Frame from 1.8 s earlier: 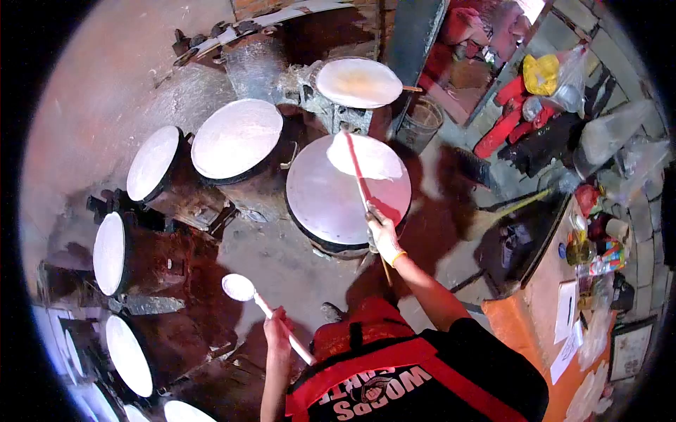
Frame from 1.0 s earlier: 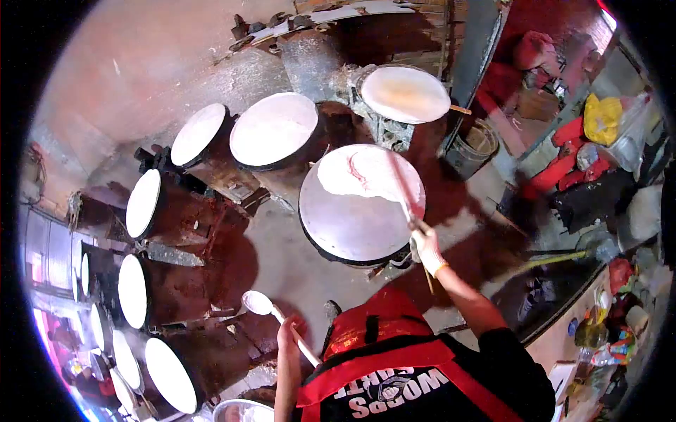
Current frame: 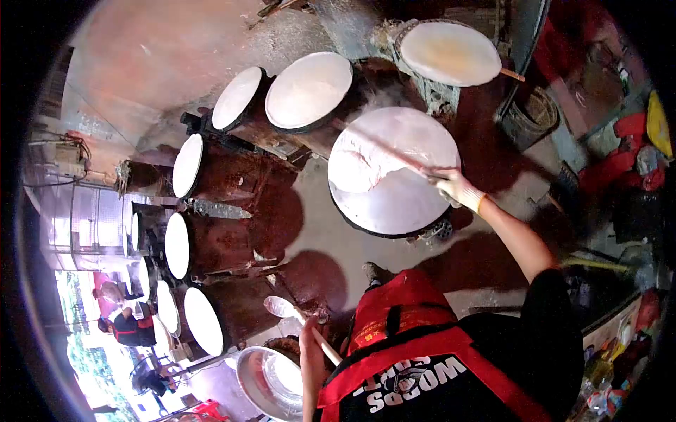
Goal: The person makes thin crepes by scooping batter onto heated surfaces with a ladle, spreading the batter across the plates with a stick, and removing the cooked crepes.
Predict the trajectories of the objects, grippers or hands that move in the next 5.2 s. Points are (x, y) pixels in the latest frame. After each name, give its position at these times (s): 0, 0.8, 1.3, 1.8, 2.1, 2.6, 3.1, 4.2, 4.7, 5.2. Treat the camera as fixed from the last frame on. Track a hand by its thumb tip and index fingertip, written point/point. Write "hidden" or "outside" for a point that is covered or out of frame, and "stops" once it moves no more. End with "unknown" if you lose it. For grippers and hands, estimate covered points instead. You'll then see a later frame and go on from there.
white-handled ladle: (300, 319) (267, 275) (245, 301) (260, 292) (273, 290) (309, 292) (308, 286) (352, 228) (306, 250) (264, 262)
long flat wooden spreading stick: (407, 164) (426, 248) (320, 212) (346, 236) (385, 256) (432, 235) (439, 241) (432, 238) (432, 240) (357, 260)
left hand: (314, 317)/(314, 318) (276, 285)/(277, 283) (254, 309)/(255, 306) (268, 300)/(272, 299) (283, 299)/(286, 298) (321, 304)/(322, 302) (312, 294)/(317, 297) (353, 229)/(352, 235) (305, 257)/(313, 257) (260, 273)/(266, 268)
right hand: (434, 187)/(427, 177) (407, 284)/(401, 278) (315, 214)/(320, 210) (341, 242)/(344, 235) (385, 272)/(388, 260) (442, 256)/(440, 247) (435, 241)/(443, 226) (423, 279)/(432, 266) (425, 262)/(433, 250) (357, 300)/(362, 291)

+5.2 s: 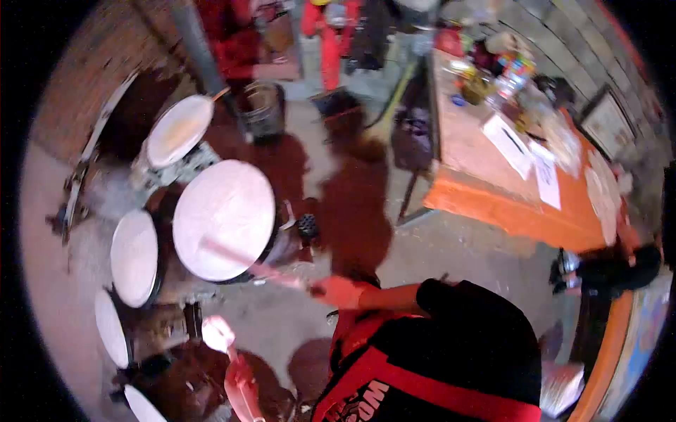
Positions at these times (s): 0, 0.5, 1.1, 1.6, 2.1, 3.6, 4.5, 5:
white-handled ladle: (232, 357) (208, 367) (149, 376) (118, 361) (91, 311) (95, 289) (137, 352) (155, 361)
long flat wooden spreading stick: (275, 276) (222, 251) (129, 305) (103, 228) (200, 110) (140, 267) (139, 259) (131, 248)
thin round crepe: (134, 257) (134, 257) (134, 257) (113, 238) (176, 121) (170, 135) stops
left hand: (242, 366)/(241, 359) (209, 375)/(211, 366) (151, 381)/(152, 373) (119, 364)/(120, 359) (90, 321)/(91, 311) (95, 288)/(97, 291) (140, 349)/(141, 353) (159, 358)/(160, 356)
right hand: (316, 293)/(309, 286) (254, 274)/(260, 272) (140, 298)/(130, 284) (95, 230)/(94, 229) (190, 111)/(196, 106) (143, 275)/(142, 269) (141, 264)/(141, 258) (135, 252)/(135, 248)

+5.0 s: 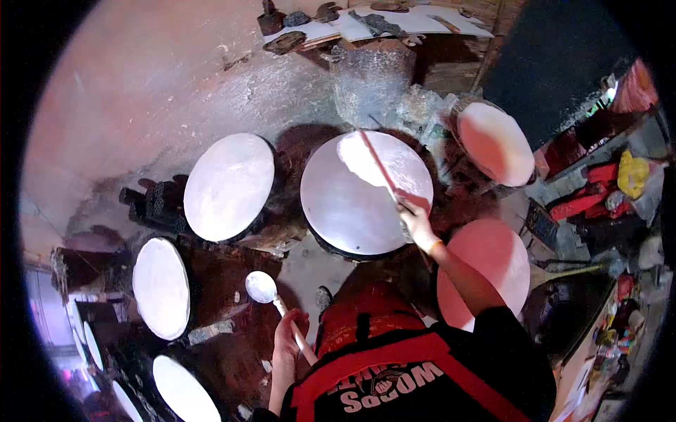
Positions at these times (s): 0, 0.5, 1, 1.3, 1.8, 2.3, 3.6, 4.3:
white-handled ladle: (281, 308) (295, 324) (300, 355) (296, 325) (254, 329) (237, 355) (311, 337) (298, 330)
long flat wooden spreading stick: (394, 195) (411, 181) (373, 199) (423, 214) (394, 261) (308, 250) (423, 240) (413, 260)
left hand: (291, 312)/(296, 311) (306, 325)/(312, 324) (311, 352)/(317, 350) (302, 327)/(310, 326) (262, 336)/(265, 334) (244, 361)/(253, 357) (323, 340)/(328, 339) (306, 336)/(309, 333)
right hand: (400, 209)/(397, 199) (413, 187)/(408, 180) (418, 217)/(407, 209) (443, 242)/(438, 231) (389, 286)/(389, 276) (304, 264)/(305, 258) (425, 252)/(422, 252) (407, 269)/(409, 258)

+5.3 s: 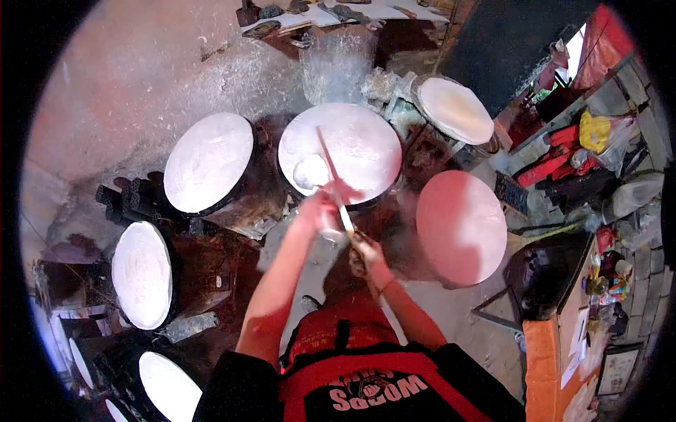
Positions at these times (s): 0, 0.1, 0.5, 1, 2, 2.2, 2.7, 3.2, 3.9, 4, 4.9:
white-handled ladle: (321, 198) (302, 203) (260, 261) (222, 353) outside outside outside outside (172, 409) (143, 364) (106, 246)
long flat wooden spreading stick: (344, 214) (370, 203) (364, 212) (237, 216) (76, 334) (64, 347) hidden outside (137, 325) (133, 317) (157, 225)
thin round crepe: (142, 274) (142, 274) (142, 274) (142, 274) (113, 296) (108, 338) hidden outside stops
left hand: (324, 195)/(331, 196) (306, 195)/(309, 197) (264, 261)/(267, 263) (222, 355)/(226, 349) outside/(194, 415) outside outside outside (175, 408)/(174, 406) (147, 363)/(148, 363) (115, 257)/(113, 255)
right hand: (355, 241)/(350, 235) (380, 224)/(375, 221) (375, 237)/(372, 228) (280, 267)/(281, 259) (109, 308)/(110, 308) (92, 345)/(95, 346) unknown

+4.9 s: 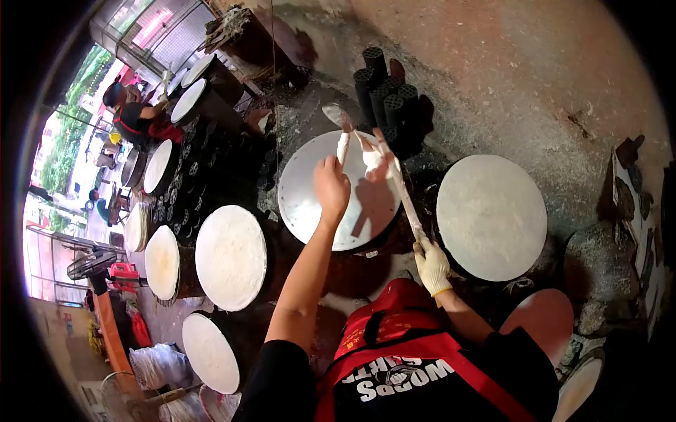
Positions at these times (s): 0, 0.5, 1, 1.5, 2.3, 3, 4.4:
white-handled ladle: (342, 148) (288, 228) (273, 305) (277, 325) (354, 380) (347, 370) (294, 385)
long flat wooden spreading stick: (407, 203) (388, 218) (370, 209) (327, 209) (374, 169) (352, 197) (291, 256)
left hand: (339, 171)/(338, 165) (293, 236)/(285, 227) (284, 306)/(284, 314) (287, 322)/(291, 327) (372, 371)/(376, 370) (349, 365)/(355, 366) (301, 386)/(303, 385)
right hand: (414, 244)/(418, 229) (385, 238)/(389, 225) (370, 227)/(373, 216) (337, 225)/(333, 219) (389, 179)/(381, 175) (396, 186)/(385, 185) (291, 266)/(290, 265)

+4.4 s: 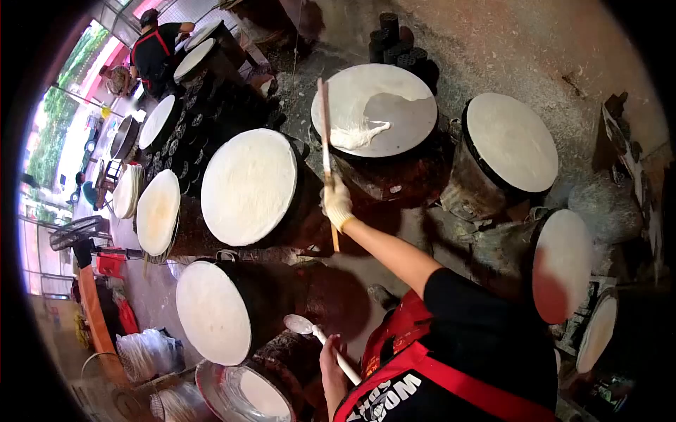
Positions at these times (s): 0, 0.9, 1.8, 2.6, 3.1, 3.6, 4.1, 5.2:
white-handled ladle: (322, 340) (347, 275) (348, 253) (350, 247) (362, 242) (358, 234) (361, 239) (353, 214)
long flat wooden spreading stick: (327, 169) (437, 156) (443, 121) (437, 131) (422, 138) (429, 158) (402, 165) (384, 182)
left hand: (330, 339)/(332, 338) (358, 270)/(359, 269) (361, 246)/(363, 247) (364, 250)/(362, 255) (373, 247)/(374, 247) (369, 239)/(368, 241) (371, 241)/(370, 244) (361, 215)/(360, 217)
right hand: (327, 179)/(325, 180) (454, 169)/(445, 170) (444, 139)/(444, 130) (439, 141)/(439, 132) (431, 146)/(425, 136) (444, 185)/(442, 168) (435, 192)/(424, 178) (440, 216)/(431, 196)

